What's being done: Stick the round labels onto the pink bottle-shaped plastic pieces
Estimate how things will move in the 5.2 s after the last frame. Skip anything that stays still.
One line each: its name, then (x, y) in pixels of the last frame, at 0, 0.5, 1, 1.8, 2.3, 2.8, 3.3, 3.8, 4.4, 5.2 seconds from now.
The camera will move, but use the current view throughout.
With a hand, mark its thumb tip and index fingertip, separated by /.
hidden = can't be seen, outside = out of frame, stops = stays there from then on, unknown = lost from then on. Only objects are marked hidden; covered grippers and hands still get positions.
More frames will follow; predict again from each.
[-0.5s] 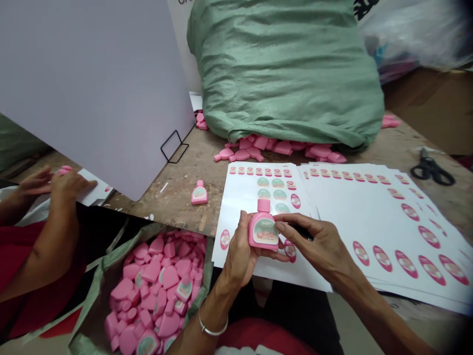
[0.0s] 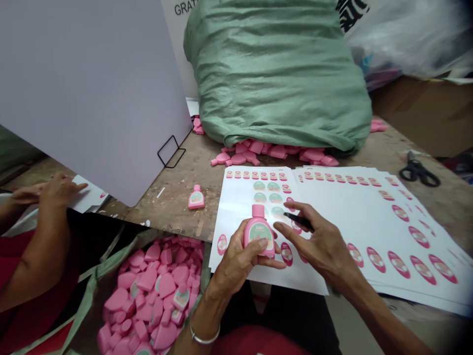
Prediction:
black tweezers: (299, 220) (320, 160) (298, 184) (294, 208) (297, 211) (299, 216) (308, 220) (304, 219) (307, 206) (292, 202)
pink plastic bottle piece: (259, 234) (205, 217) (199, 198) stops
pink plastic bottle piece: hidden (314, 152) (279, 192) (275, 214) (272, 214) (272, 214) (276, 214) (275, 213) (273, 210) (182, 193)
round green label: (260, 236) (209, 219) hidden hidden hidden hidden hidden hidden hidden hidden
left hand: (271, 240)/(270, 228) (223, 219)/(213, 211) (239, 205)/(232, 188) (281, 206)/(278, 209) (280, 206)/(276, 209) (278, 204)/(276, 207) (261, 197)/(283, 203) (259, 196)/(283, 203) (287, 220)/(284, 208) (219, 191)/(216, 182)
right hand: (274, 228)/(280, 207) (307, 165)/(312, 162) (295, 192)/(290, 187) (291, 207)/(292, 211) (290, 209)/(292, 213) (290, 212)/(296, 214) (288, 215)/(285, 210) (288, 214)/(283, 208) (283, 214)/(294, 192) (278, 151)/(282, 161)

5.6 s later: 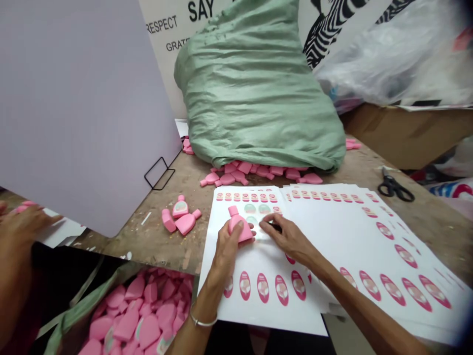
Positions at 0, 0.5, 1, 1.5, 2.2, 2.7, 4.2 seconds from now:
black tweezers: (275, 226) (269, 234) (272, 236) (274, 245) (276, 229) (255, 181) (264, 217)
pink plastic bottle piece: (239, 227) (244, 242) (242, 240) (245, 240) (242, 240) (194, 229) (200, 221)
round green label: (254, 236) (254, 236) (253, 237) (246, 245) (241, 243) (197, 232) hidden
left hand: (245, 220)/(247, 221) (249, 236)/(247, 233) (246, 233)/(245, 232) (228, 227)/(249, 228) (251, 245)/(249, 233) (202, 237)/(199, 223) (246, 218)/(244, 220)
right hand: (262, 224)/(263, 230) (264, 233)/(266, 236) (262, 234)/(268, 235) (255, 242)/(252, 238) (255, 237)/(259, 219) (247, 186)/(254, 183) (263, 216)/(263, 218)

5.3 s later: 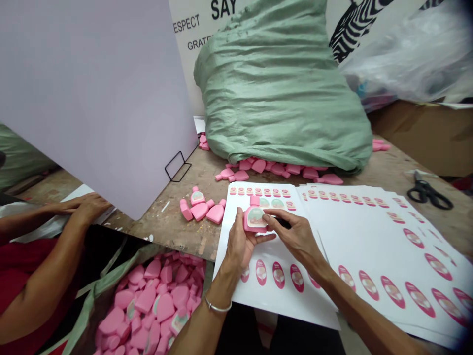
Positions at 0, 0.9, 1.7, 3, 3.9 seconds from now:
black tweezers: (282, 222) (282, 220) hidden (298, 213) (297, 213)
pink plastic bottle piece: (255, 217) (256, 216) (202, 219) (204, 228) (204, 228)
round green label: (256, 217) (257, 217) (205, 221) hidden hidden
left hand: (240, 207)/(260, 208) (264, 219)/(263, 211) (206, 214)/(206, 214) (281, 209)/(278, 212) (279, 208)/(276, 211)
right hand: (265, 217)/(262, 214) (266, 217)/(269, 207) unknown

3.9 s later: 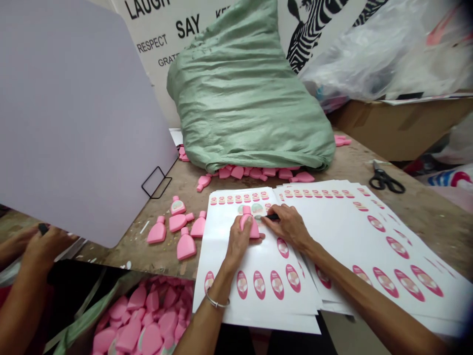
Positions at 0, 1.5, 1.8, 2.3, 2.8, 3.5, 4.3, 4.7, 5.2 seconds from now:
black tweezers: (273, 217) (270, 222) (270, 193) (268, 181) (273, 199) (268, 203) (274, 209) stops
pink plastic bottle piece: (249, 225) (249, 232) (218, 240) (174, 227) stops
pink plastic bottle piece: hidden hidden hidden (253, 180) (245, 214) (249, 209) (249, 213) stops
round green label: (259, 219) (250, 234) (219, 242) hidden hidden hidden hidden hidden hidden
left hand: (253, 215)/(252, 218) (260, 241)/(258, 229) (223, 241)/(223, 234) (211, 223)/(210, 207) (253, 206)/(252, 213) (257, 200)/(254, 205) (232, 201)/(254, 206) (232, 201)/(254, 208) (243, 204)/(257, 208)
right hand: (264, 218)/(270, 218) (251, 230)/(256, 216) (256, 198)/(261, 195) (262, 185)/(266, 186) (273, 197)/(271, 201) (263, 204)/(266, 204) (259, 207)/(254, 204) stops

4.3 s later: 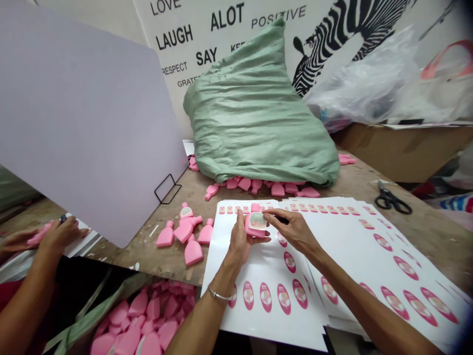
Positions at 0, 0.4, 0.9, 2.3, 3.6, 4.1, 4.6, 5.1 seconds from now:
black tweezers: (281, 219) (280, 221) (281, 221) (277, 214) (278, 229) (288, 219) (282, 193) (283, 215)
pink plastic bottle piece: (256, 222) (255, 222) (258, 222) (259, 230) (259, 230) (260, 235) (211, 243) (182, 219)
pink plastic bottle piece: hidden hidden hidden hidden hidden hidden (278, 189) (269, 208)
round green label: (258, 221) (256, 222) (258, 222) (265, 220) (262, 234) (262, 238) (213, 244) hidden
left hand: (241, 209)/(261, 215) (242, 209)/(262, 217) (253, 212)/(265, 217) (248, 215)/(267, 224) (260, 225)/(269, 225) (270, 244)/(269, 232) (221, 238)/(218, 236) (207, 222)/(195, 213)
right hand: (266, 216)/(262, 213) (264, 218)/(260, 216) (266, 217)/(263, 215) (266, 218)/(269, 225) (265, 228)/(268, 232) (265, 225)/(278, 200) (274, 193)/(283, 194) (269, 216)/(276, 213)

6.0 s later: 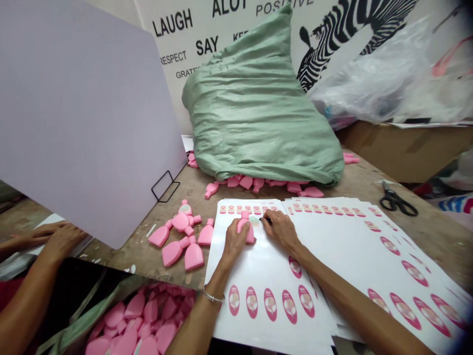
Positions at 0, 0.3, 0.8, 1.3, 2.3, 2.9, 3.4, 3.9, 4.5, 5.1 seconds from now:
black tweezers: (266, 219) (266, 218) (265, 219) (265, 219) (276, 218) (270, 232) (268, 231) (269, 230) (273, 225) (264, 223)
pink plastic bottle piece: (246, 229) (246, 229) (245, 228) (246, 229) hidden (245, 230) (244, 229) (245, 230) (241, 230) (245, 252)
round green label: (254, 221) (254, 221) (254, 221) (254, 219) (257, 218) (246, 232) (246, 232) (245, 233) (241, 233) (244, 253)
right hand: (265, 218)/(265, 221) (265, 218)/(265, 219) (264, 219)/(264, 221) (261, 219)/(265, 220) (264, 215)/(266, 218) (254, 228)/(252, 230) (253, 227)/(251, 228) (254, 228)/(254, 227) (257, 227)/(260, 221) (245, 229)/(248, 221)

